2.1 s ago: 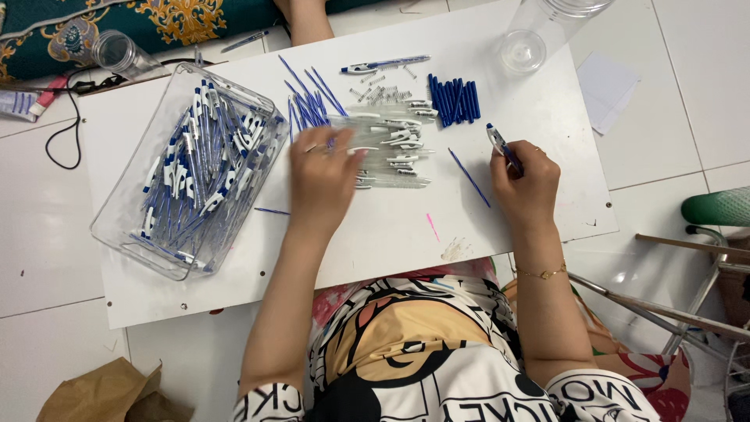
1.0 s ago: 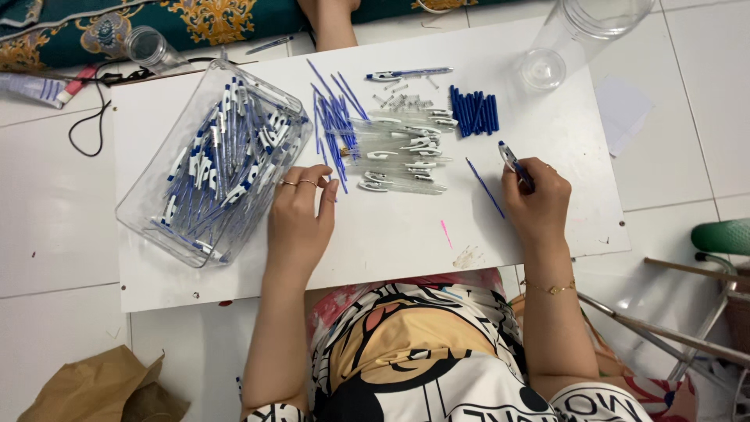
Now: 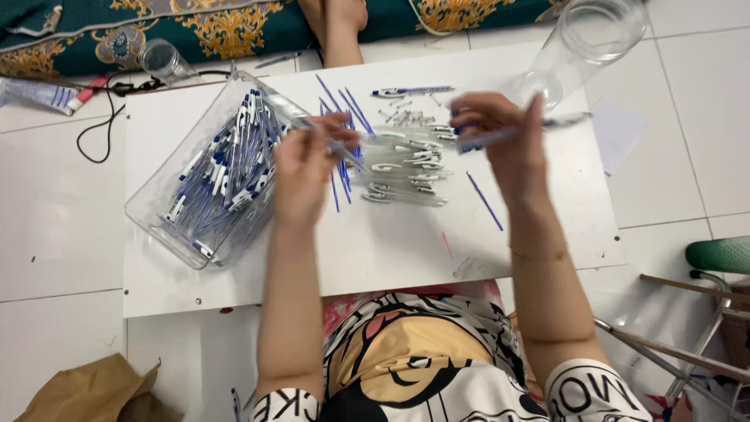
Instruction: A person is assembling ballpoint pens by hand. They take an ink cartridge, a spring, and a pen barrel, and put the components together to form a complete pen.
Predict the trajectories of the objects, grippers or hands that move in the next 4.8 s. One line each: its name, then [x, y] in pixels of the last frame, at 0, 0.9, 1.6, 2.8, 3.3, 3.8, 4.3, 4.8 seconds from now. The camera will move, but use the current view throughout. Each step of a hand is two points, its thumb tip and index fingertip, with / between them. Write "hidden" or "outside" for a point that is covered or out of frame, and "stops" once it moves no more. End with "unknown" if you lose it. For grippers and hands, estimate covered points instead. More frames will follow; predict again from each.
blue and white ballpoint pen: [521, 131] [424, 150] [416, 156] [476, 118] [426, 142] [423, 146] [427, 163] [470, 99]
clear pen barrel with white clip: [326, 137] [372, 128] [368, 126] [387, 146] [368, 151] [370, 148] [379, 140] [394, 165]
dark blue pen plunger: hidden [378, 94] [374, 91] [403, 113] [378, 107] [382, 105] [394, 100] [442, 103]
left hand: [323, 125]/[345, 128] [376, 137]/[391, 126] [372, 136]/[385, 126] [374, 140]/[401, 144] [365, 138]/[380, 146] [371, 141]/[383, 144] [374, 139]/[391, 154] [397, 149]/[411, 163]
right hand: [542, 96]/[457, 104] [389, 136]/[386, 135] [386, 137]/[384, 137] [477, 88]/[425, 124] [396, 131]/[396, 127] [390, 131]/[391, 128] [399, 127]/[403, 136] [440, 90]/[429, 109]

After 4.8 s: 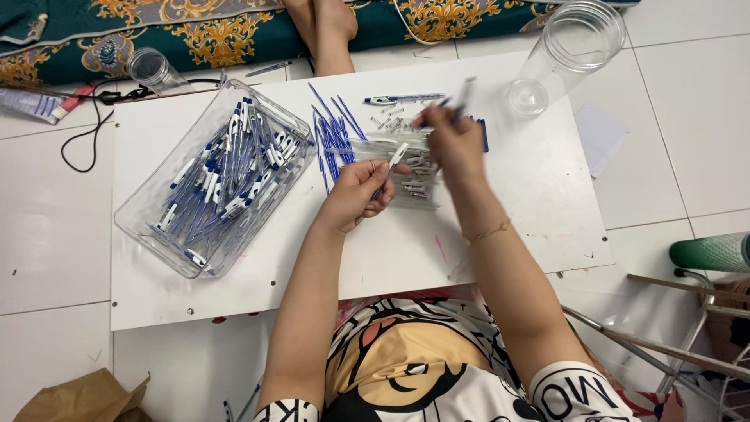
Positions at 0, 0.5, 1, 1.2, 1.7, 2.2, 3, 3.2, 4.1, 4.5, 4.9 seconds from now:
blue and white ballpoint pen: [458, 111] [478, 119] [481, 116] [477, 105] [412, 135] [464, 108] [461, 108] [454, 108] [346, 198] [424, 133] [447, 117]
clear pen barrel with white clip: [386, 176] [383, 171] [384, 172] [375, 167] [377, 157] [357, 145] [358, 129] [346, 127] [280, 209] [338, 178] [381, 151]
blue ink cartridge: hidden hidden hidden hidden hidden [418, 128] [424, 121] [417, 125] [341, 172] hidden hidden
left hand: [388, 161]/[402, 174] [385, 161]/[395, 169] [386, 162]/[395, 168] [390, 165]/[388, 157] [384, 159]/[394, 154] [354, 147]/[371, 137] [360, 120]/[376, 117] [338, 140]/[355, 107] [283, 213]/[277, 204] [342, 183]/[341, 171] [395, 170]/[403, 161]
right hand: [429, 102]/[418, 121] [471, 130]/[485, 133] [475, 125]/[489, 132] [466, 106]/[476, 126] [402, 147]/[399, 159] [445, 120]/[443, 123] [453, 117]/[450, 127] [443, 118]/[442, 127] [351, 188]/[345, 180] [408, 129]/[411, 123] [443, 112]/[440, 113]

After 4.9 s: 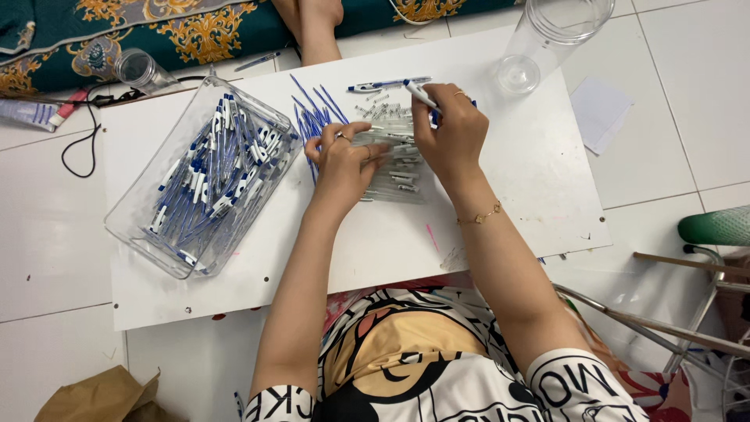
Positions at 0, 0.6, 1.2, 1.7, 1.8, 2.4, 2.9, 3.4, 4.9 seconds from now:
blue and white ballpoint pen: [427, 100] [427, 97] [443, 88] [386, 120] [381, 120] [434, 119] [401, 141] [395, 161] [409, 117]
clear pen barrel with white clip: hidden hidden hidden [180, 183] [189, 188] [352, 120] [342, 135] [344, 134] [344, 145]
dark blue pen plunger: hidden hidden hidden hidden hidden [347, 88] [340, 101] [343, 102] [347, 108]
left hand: [382, 157]/[389, 148] [199, 184]/[193, 170] [193, 205]/[182, 200] [180, 195]/[176, 184] [190, 195]/[185, 188] [350, 126]/[365, 130] [341, 140]/[352, 139] [340, 142]/[356, 135] [343, 146]/[359, 136]
right hand: [422, 94]/[420, 95] [423, 92]/[421, 92] [438, 84]/[438, 100] [357, 142]/[376, 126] [353, 145]/[375, 123] [447, 85]/[391, 115] [357, 131]/[370, 139] [352, 143]/[362, 144] [412, 91]/[385, 110]

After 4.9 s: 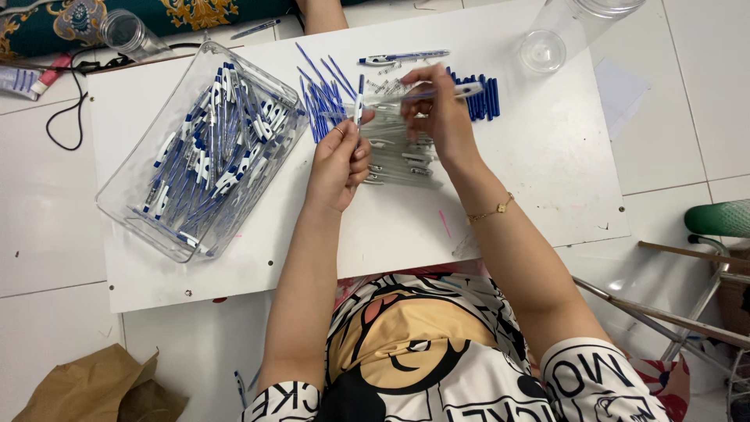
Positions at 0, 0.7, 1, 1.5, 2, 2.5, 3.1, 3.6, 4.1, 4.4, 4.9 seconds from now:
blue and white ballpoint pen: [431, 95] [409, 109] [411, 108] [405, 118] [447, 68] [508, 51] [483, 69] [409, 111] [411, 106] [417, 97] [483, 56]
clear pen barrel with white clip: [356, 124] [348, 131] [348, 134] [351, 130] [374, 147] [377, 148] [372, 149] [381, 171] [369, 164] [365, 161] [355, 149]
dark blue pen plunger: [361, 83] [362, 85] [363, 91] [357, 88] [401, 92] [442, 87] [481, 82] hidden hidden hidden hidden
left hand: [355, 125]/[372, 115] [348, 127]/[362, 120] [349, 128]/[363, 123] [357, 131]/[356, 126] [382, 146]/[392, 139] [385, 144]/[395, 140] [381, 140]/[389, 137] [395, 156]/[403, 152] [376, 149]/[383, 166] [371, 145]/[378, 160] [359, 131]/[368, 150]
right hand: [437, 66]/[404, 87] [381, 103]/[378, 107] [383, 100]/[380, 105] [372, 112]/[373, 114] [429, 67]/[417, 102] [493, 64]/[509, 90] [467, 83]/[489, 100] [401, 121]/[402, 143] [404, 115]/[401, 139] [404, 119]/[403, 131] [459, 71]/[454, 78]

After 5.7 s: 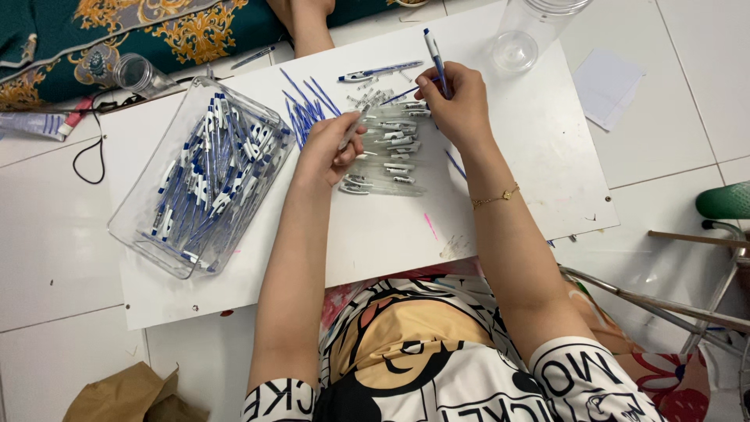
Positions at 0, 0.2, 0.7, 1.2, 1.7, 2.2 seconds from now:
blue and white ballpoint pen: [438, 64] [437, 65] [348, 137] [363, 128] [404, 78] [393, 85]
clear pen barrel with white clip: [349, 132] [335, 158] [292, 187] [309, 182] [355, 172] hidden
left hand: [357, 113]/[364, 130] [337, 127]/[341, 146] [290, 180]/[295, 193] [314, 188]/[314, 196] [374, 177]/[366, 178] [210, 191]/[198, 183]
right hand: [420, 79]/[419, 84] [419, 80]/[418, 86] [349, 146]/[345, 138] [359, 130]/[350, 102] [407, 88]/[404, 76] [400, 93]/[397, 88]

